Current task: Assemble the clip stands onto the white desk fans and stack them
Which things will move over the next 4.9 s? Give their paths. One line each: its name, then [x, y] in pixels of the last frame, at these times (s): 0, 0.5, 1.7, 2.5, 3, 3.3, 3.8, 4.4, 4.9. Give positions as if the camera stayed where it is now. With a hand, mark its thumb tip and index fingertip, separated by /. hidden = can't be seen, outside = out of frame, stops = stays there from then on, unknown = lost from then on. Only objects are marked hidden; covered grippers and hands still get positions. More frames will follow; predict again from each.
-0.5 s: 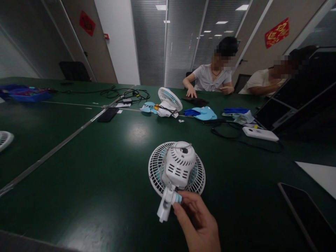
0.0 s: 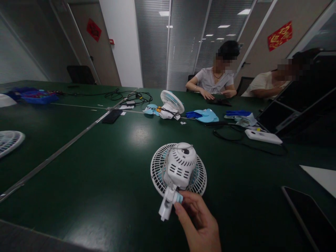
white desk fan head: [179, 169] [179, 168] [179, 130] stops
white clip stand bracket: [168, 203] [168, 202] [177, 148] stops
light blue knob: [180, 199] [180, 198] [182, 146] [184, 147] [183, 145] stops
right hand: [176, 203]/[177, 196] [176, 203]/[177, 197] [183, 143]/[182, 151] [184, 150]/[183, 146] [185, 145]/[184, 143] [184, 147]/[183, 148] stops

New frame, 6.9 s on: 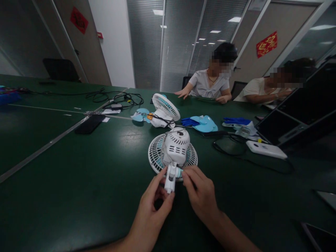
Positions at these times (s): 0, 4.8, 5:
white desk fan head: [174, 149] [64, 150] [125, 184]
left hand: [172, 191]/[166, 170] [46, 159]/[30, 178] [125, 212]/[113, 224]
right hand: [184, 174]/[179, 177] [195, 168]/[188, 177] [201, 171]/[190, 173]

